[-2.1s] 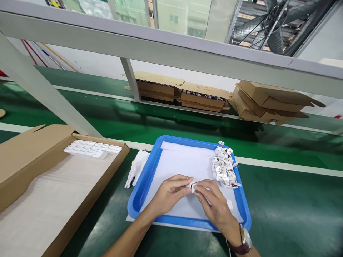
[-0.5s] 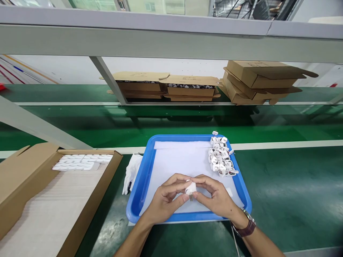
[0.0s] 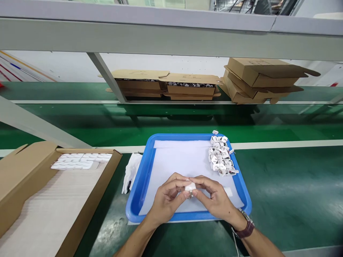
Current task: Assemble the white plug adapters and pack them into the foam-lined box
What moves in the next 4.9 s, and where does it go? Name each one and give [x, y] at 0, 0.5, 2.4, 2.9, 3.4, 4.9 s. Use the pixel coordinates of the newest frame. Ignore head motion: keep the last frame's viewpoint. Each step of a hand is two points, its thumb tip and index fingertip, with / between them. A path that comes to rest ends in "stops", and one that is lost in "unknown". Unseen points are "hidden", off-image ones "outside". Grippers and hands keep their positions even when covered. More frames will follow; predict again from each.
white plug adapter: [228, 191] [228, 191] [228, 191] [229, 196] [183, 172] [188, 186]
left hand: [189, 192]/[193, 185] [187, 184]/[193, 174] [115, 157]/[125, 152] [230, 205]/[233, 192] [184, 172]/[189, 157] [190, 189]/[191, 177]
right hand: [193, 191]/[188, 180] [197, 181]/[189, 175] [172, 254]/[166, 250] unknown

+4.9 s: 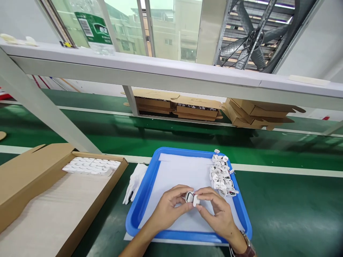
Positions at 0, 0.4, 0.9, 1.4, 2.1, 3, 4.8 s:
white plug adapter: [192, 198] [190, 195] [187, 195] [191, 194] [193, 195] [195, 199] [99, 178]
left hand: [193, 203]/[194, 192] [190, 195]/[190, 192] [190, 195]/[188, 194] [189, 197]/[191, 188] [192, 202]/[197, 196] [193, 206]/[199, 198] [105, 179]/[102, 171]
right hand: [199, 205]/[196, 200] [196, 207]/[196, 205] [197, 206]/[190, 200] [201, 203]/[194, 195] [197, 204]/[195, 189] [197, 205]/[192, 194] unknown

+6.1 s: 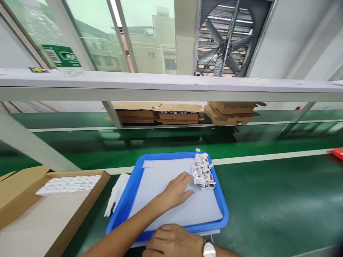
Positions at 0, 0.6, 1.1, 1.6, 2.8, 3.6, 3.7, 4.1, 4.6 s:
white plug adapter: hidden [175, 187] [172, 186] [168, 193] stops
left hand: [191, 191]/[193, 181] [173, 190]/[177, 178] [174, 192]/[175, 186] [170, 198]/[173, 186] [165, 197]/[171, 189] [165, 198]/[169, 189] [165, 198]/[169, 189] [166, 196]/[169, 189] [166, 195]/[170, 189]
right hand: outside/[147, 255] [154, 246]/[149, 250] [182, 188]/[181, 175] [175, 196]/[171, 186] [176, 200]/[170, 195] [175, 195]/[172, 191] [176, 195]/[172, 191] [174, 201]/[168, 197] [176, 201]/[169, 191]

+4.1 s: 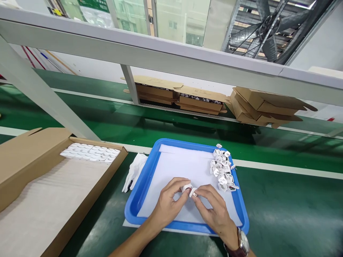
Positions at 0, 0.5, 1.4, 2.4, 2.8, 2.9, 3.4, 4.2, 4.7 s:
white plug adapter: [189, 190] [191, 190] [191, 195] [192, 192] [191, 193] [192, 193] [194, 192] stops
left hand: [188, 190]/[191, 183] [190, 190]/[193, 185] [192, 195]/[196, 191] [191, 196]/[198, 184] [190, 195]/[196, 188] [190, 196]/[197, 188] [192, 198]/[198, 190] [192, 199]/[200, 191] [192, 200]/[201, 191]
right hand: [197, 199]/[194, 195] [200, 199]/[196, 188] [200, 199]/[195, 192] [198, 201]/[191, 194] [197, 199]/[194, 187] [196, 199]/[194, 185] [196, 197]/[192, 186] [197, 199]/[194, 191] [198, 199]/[195, 192]

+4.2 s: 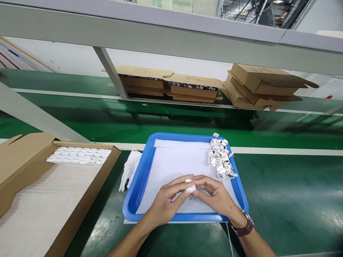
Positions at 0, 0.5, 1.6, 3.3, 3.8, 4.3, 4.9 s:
white plug adapter: [190, 188] [191, 188] [189, 189] [45, 164] [36, 166] [45, 167] [45, 167]
left hand: [189, 192]/[197, 184] [189, 193]/[197, 184] [186, 189]/[194, 184] [48, 165]/[39, 162] [36, 158]/[23, 156] [168, 150]/[169, 155] [209, 167]/[213, 156]

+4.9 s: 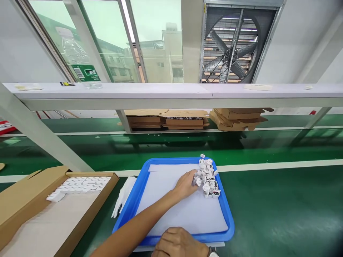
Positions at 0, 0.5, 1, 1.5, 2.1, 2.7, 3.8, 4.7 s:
white plug adapter: [197, 181] [170, 197] [167, 197] [166, 197] [168, 198] [168, 197] [173, 201] [173, 203]
left hand: [197, 185]/[199, 174] [174, 200]/[179, 187] [169, 199]/[172, 193] [168, 198]/[169, 196] [169, 199]/[170, 198] [168, 199]/[169, 198] [170, 207]/[174, 198] [171, 206]/[174, 199]
right hand: outside [179, 206]/[179, 194] [175, 203]/[172, 198] [174, 209]/[168, 200] [178, 208]/[167, 200] [177, 209]/[168, 202] [177, 205]/[175, 193] [177, 205]/[173, 199]

